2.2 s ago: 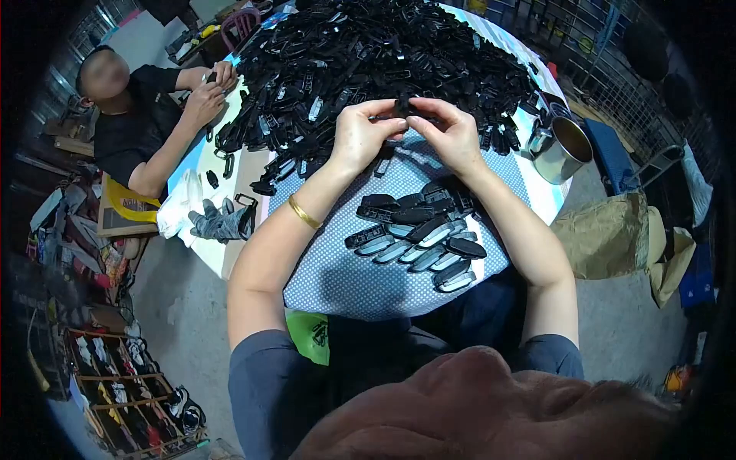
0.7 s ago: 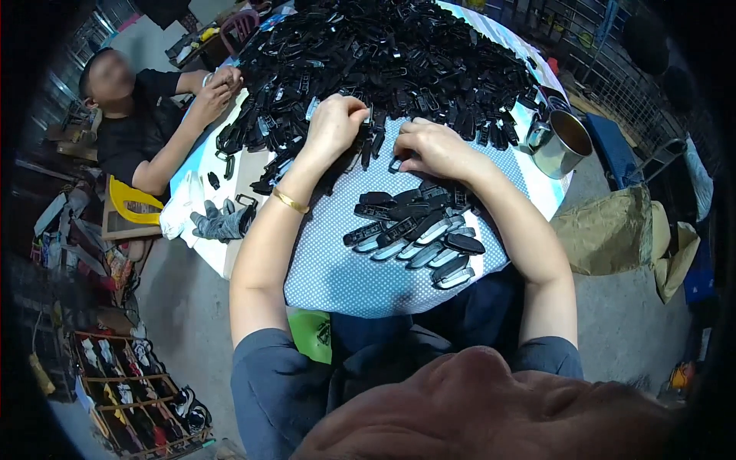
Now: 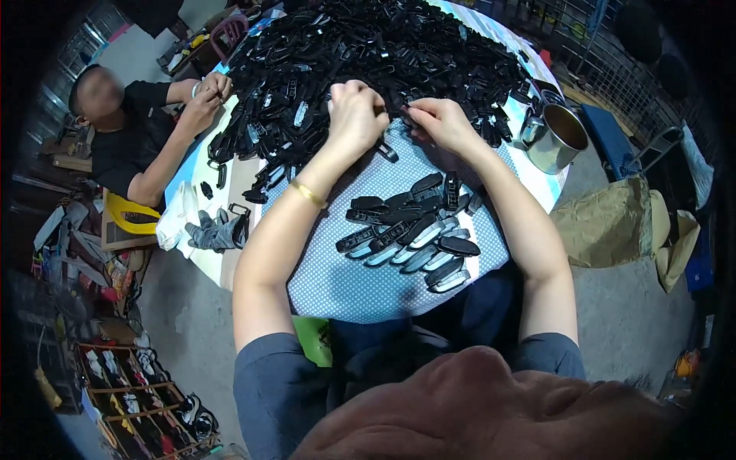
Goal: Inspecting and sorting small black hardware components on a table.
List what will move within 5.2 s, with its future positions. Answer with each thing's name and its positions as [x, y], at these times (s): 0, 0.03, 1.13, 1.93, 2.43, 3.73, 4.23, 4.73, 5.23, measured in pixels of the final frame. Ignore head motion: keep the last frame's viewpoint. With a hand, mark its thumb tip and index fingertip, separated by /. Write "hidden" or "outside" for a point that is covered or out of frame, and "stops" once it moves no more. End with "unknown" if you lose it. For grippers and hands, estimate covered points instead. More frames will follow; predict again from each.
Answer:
black plastic buckle: [379, 108] [379, 107] [391, 116] [427, 190] [427, 184] [427, 184] [427, 184] hidden hidden
black plastic buckle: hidden hidden hidden hidden [388, 112] [388, 110] [390, 114] [409, 180] [409, 180]
black plastic buckle: hidden hidden hidden hidden hidden hidden hidden [417, 121] [398, 105]
left hand: [379, 116]/[373, 107] [381, 113]/[374, 104] [378, 107]/[390, 96] [420, 190]/[422, 176] [376, 120]/[373, 109] [381, 103]/[383, 90] [383, 101]/[396, 95] [411, 151]/[413, 139] [388, 111]/[390, 98]
right hand: [408, 115]/[403, 112] [407, 114]/[401, 111] [386, 135]/[389, 132] [401, 155]/[396, 143] [405, 123]/[400, 103] [391, 122]/[394, 106] [392, 134]/[393, 125] [418, 127]/[420, 116] [407, 108]/[408, 97]

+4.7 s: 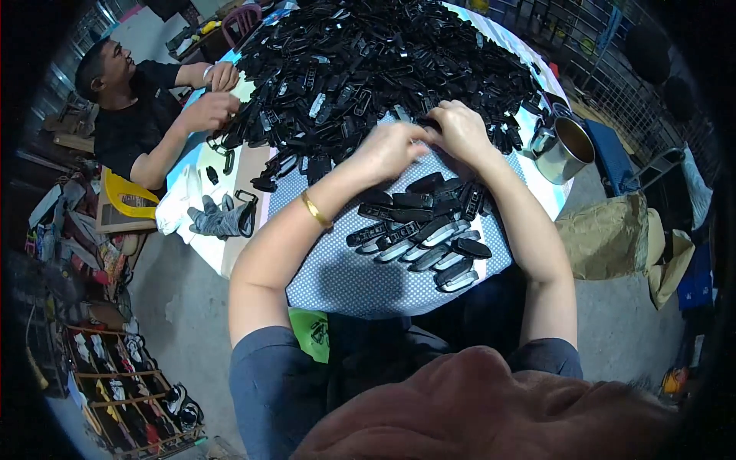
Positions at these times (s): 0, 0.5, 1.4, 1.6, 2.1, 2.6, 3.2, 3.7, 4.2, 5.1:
black plastic buckle: [428, 123] [411, 106] [415, 110] [413, 111] [447, 212] hidden hidden hidden hidden hidden
black plastic buckle: hidden hidden hidden hidden hidden [370, 121] [381, 106] [399, 113] stops
left hand: [423, 151]/[425, 140] [402, 111]/[404, 98] [404, 102]/[413, 93] [404, 102]/[414, 95] [436, 220]/[444, 201] [366, 122]/[364, 116] [375, 113]/[378, 101] [385, 107]/[393, 96] [386, 110]/[389, 97] [397, 116]/[401, 101]
right hand: [429, 129]/[431, 118] [420, 109]/[422, 99] [407, 125]/[409, 111] [405, 130]/[408, 118] [380, 176]/[364, 161] [423, 122]/[422, 115] [416, 112]/[404, 96] [412, 110]/[403, 105] [408, 115]/[400, 111] [411, 114]/[409, 110]

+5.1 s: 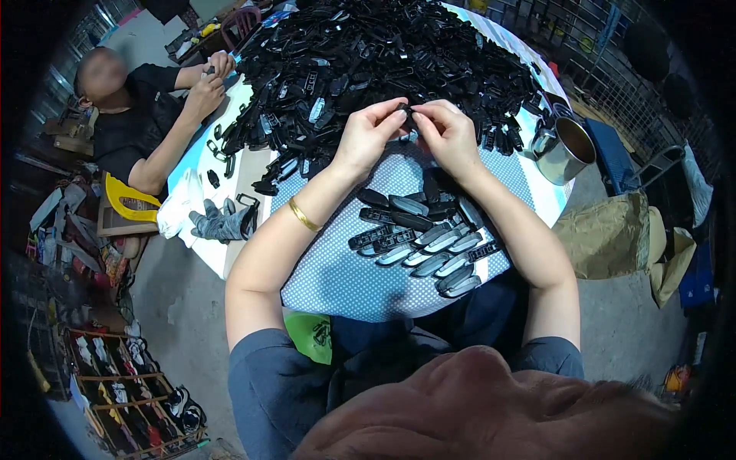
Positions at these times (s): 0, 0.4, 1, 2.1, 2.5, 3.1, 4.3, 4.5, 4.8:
black plastic buckle: [408, 116] [411, 118] [409, 188] hidden hidden hidden hidden hidden hidden
black plastic buckle: hidden hidden [395, 123] [409, 116] [408, 113] [406, 115] [413, 181] stops
black plastic buckle: hidden hidden hidden hidden hidden hidden [406, 117] [416, 109] [385, 108]
left hand: [402, 117]/[405, 103] [399, 110]/[410, 100] [381, 135]/[387, 126] [407, 124]/[406, 99] [404, 122]/[399, 94] [395, 101]/[401, 89] [404, 124]/[406, 109] [413, 112]/[408, 96] [380, 100]/[385, 103]
right hand: [415, 116]/[413, 112] [401, 136]/[405, 128] [418, 137]/[407, 128] [417, 113]/[417, 106] [418, 114]/[416, 107] [399, 135]/[402, 129] [427, 130]/[431, 118] [423, 126]/[430, 116] [401, 122]/[398, 105]

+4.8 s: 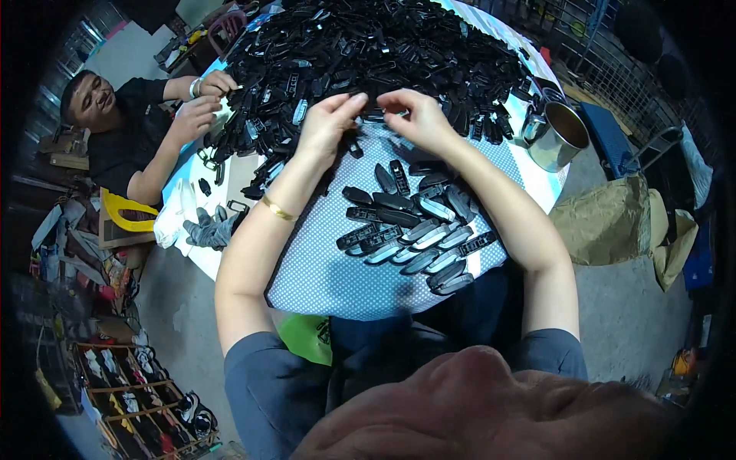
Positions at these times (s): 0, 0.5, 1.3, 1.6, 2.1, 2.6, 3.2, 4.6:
black plastic buckle: [368, 105] [360, 107] [380, 114] [380, 119] [433, 167] [430, 169] [430, 169] hidden
black plastic buckle: hidden hidden hidden hidden hidden [441, 107] [394, 102] hidden
left hand: [361, 97]/[367, 100] [363, 115]/[367, 102] [370, 113]/[376, 103] [364, 112]/[375, 101] [415, 171]/[423, 159] [440, 126]/[425, 111] [393, 112]/[394, 97] [392, 203]/[393, 171]
right hand: [385, 117]/[381, 101] [401, 128]/[396, 121] [382, 121]/[388, 111] [372, 137]/[377, 137] [439, 113]/[422, 100] [440, 83]/[443, 59] [407, 99]/[400, 97] [399, 161]/[382, 163]

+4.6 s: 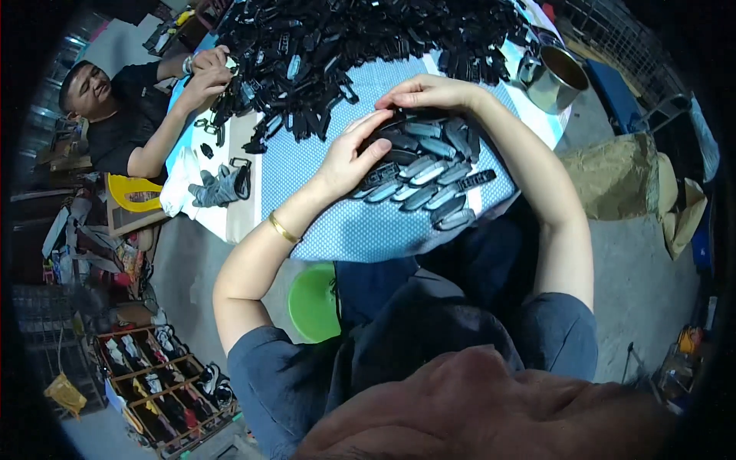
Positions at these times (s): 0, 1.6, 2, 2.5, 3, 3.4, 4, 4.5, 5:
large heap of black plastic parts: [357, 34] [345, 12] [342, 11] [328, 23] [345, 23] [334, 23] [342, 21] [341, 29] [347, 39]
left hand: [388, 145]/[387, 115] [346, 103]/[323, 76] [336, 63]/[314, 51] [363, 74]/[335, 48] [370, 43]/[349, 16] [424, 70]/[417, 43] [371, 132]/[381, 124] [422, 124]/[432, 107] [414, 132]/[418, 99]
right hand: [392, 104]/[377, 109] [411, 44]/[432, 38] [369, 75]/[364, 67] outside [382, 11]/[392, 17] [445, 34]/[443, 27] [388, 79]/[399, 63] [408, 37]/[400, 31] [451, 91]/[445, 74]

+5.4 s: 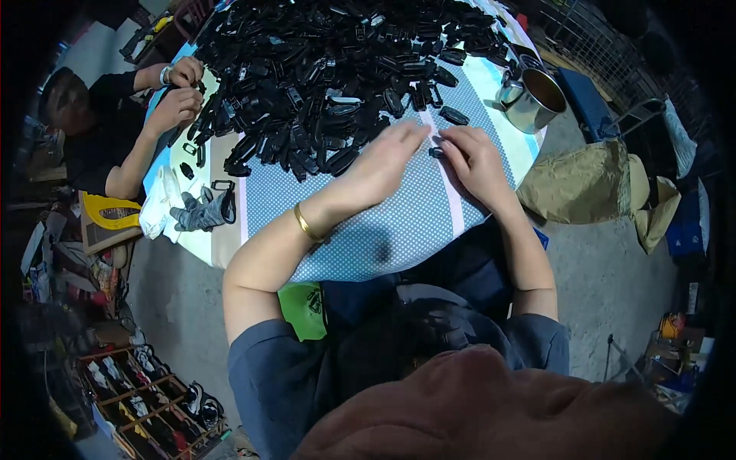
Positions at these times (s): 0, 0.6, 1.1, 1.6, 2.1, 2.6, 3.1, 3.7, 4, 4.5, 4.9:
black plastic buckle: [437, 152] [429, 128] [433, 138] [438, 151] [409, 187] stops
black plastic buckle: hidden hidden hidden hidden [430, 134] [434, 138] [433, 138] [433, 147] [412, 150] [416, 168] [416, 168]
black plastic buckle: hidden hidden hidden hidden hidden hidden hidden hidden hidden [354, 153] [351, 113]
left hand: [405, 158]/[426, 131] [411, 131]/[414, 105] [423, 145]/[430, 123] [423, 141]/[439, 134] [423, 163]/[427, 149] [420, 135]/[428, 128] [424, 148]/[431, 130] [424, 143]/[437, 135] [420, 157]/[418, 134] [356, 169]/[353, 143] [357, 146]/[348, 106]
right hand: [449, 148]/[447, 136] [439, 132]/[430, 120] [441, 145]/[435, 133] [427, 168]/[430, 154] [454, 165]/[458, 145] [442, 151]/[444, 133] [437, 154]/[442, 137] [428, 165]/[433, 148] [430, 165]/[429, 151] [360, 110]/[357, 92] [359, 105]/[345, 84]

